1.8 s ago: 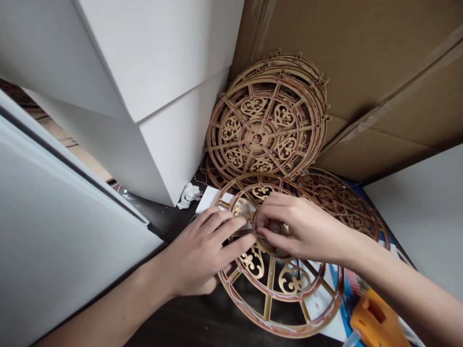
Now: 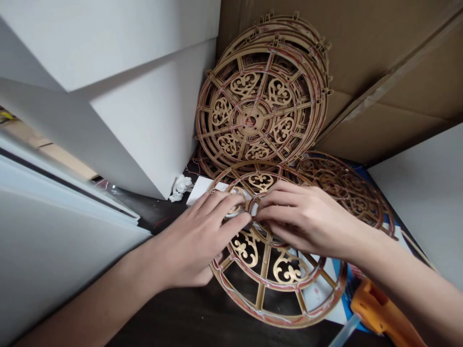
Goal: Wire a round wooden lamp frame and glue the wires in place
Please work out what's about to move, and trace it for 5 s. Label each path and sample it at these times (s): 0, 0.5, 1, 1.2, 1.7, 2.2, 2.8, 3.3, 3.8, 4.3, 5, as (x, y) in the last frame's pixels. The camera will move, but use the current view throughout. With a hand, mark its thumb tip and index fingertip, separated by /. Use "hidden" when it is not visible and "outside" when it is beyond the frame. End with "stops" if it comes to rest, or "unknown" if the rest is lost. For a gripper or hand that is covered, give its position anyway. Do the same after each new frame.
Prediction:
left hand: (214, 247)/(248, 220) (213, 247)/(249, 219) (212, 249)/(250, 220) (211, 249)/(250, 219) (212, 248)/(251, 218) (213, 248)/(252, 216) (212, 249)/(248, 222) (211, 251)/(248, 220) (210, 252)/(249, 221) stops
right hand: (266, 219)/(256, 219) (269, 219)/(256, 222) (272, 210)/(263, 214) (266, 211)/(262, 214) (271, 209)/(267, 212) (267, 213)/(263, 216) (265, 218)/(265, 223) (264, 216)/(265, 223) stops

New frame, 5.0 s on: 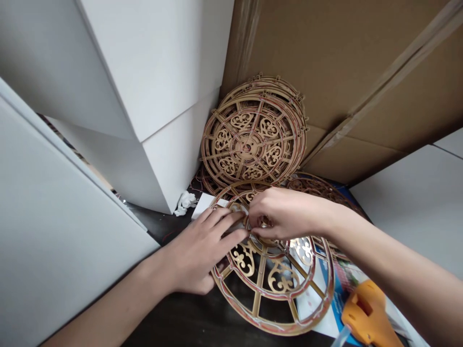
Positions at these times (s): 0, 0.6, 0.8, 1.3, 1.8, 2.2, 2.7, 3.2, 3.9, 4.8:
left hand: (212, 265)/(248, 232) (206, 267)/(247, 233) (208, 266)/(248, 235) (215, 260)/(250, 236) (215, 260)/(250, 233) (219, 266)/(251, 232) (215, 265)/(249, 233) (211, 262)/(248, 233) (212, 263)/(250, 229) (214, 253)/(247, 234)
right hand: (258, 229)/(259, 233) (256, 229)/(259, 232) (255, 228)/(258, 232) (255, 229)/(258, 232) (254, 228)/(256, 232) (256, 225)/(259, 230) (262, 229)/(259, 233) (262, 232)/(254, 232) (267, 241)/(255, 234) (265, 238)/(249, 234)

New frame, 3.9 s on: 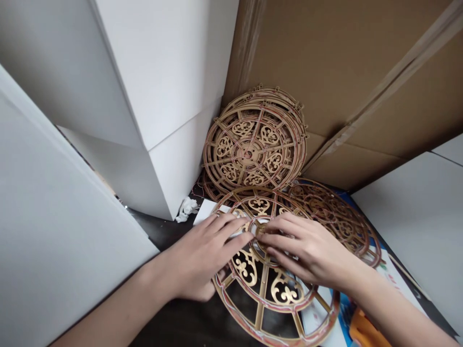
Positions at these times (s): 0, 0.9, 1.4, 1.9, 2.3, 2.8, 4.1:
round wooden lamp frame with red wires: (270, 239) (268, 241) (270, 240) (289, 259) (334, 306) (325, 276) (298, 269)
left hand: (214, 272)/(253, 237) (216, 262)/(250, 242) (215, 257)/(253, 239) (226, 263)/(261, 258) (220, 313)/(292, 337) (186, 293)/(219, 244) (244, 322)/(254, 275)
right hand: (270, 250)/(258, 242) (268, 246)/(251, 242) (319, 247)/(323, 248) (363, 309)/(365, 288) outside/(386, 288) (451, 326)/(370, 266) (374, 263)/(344, 237)

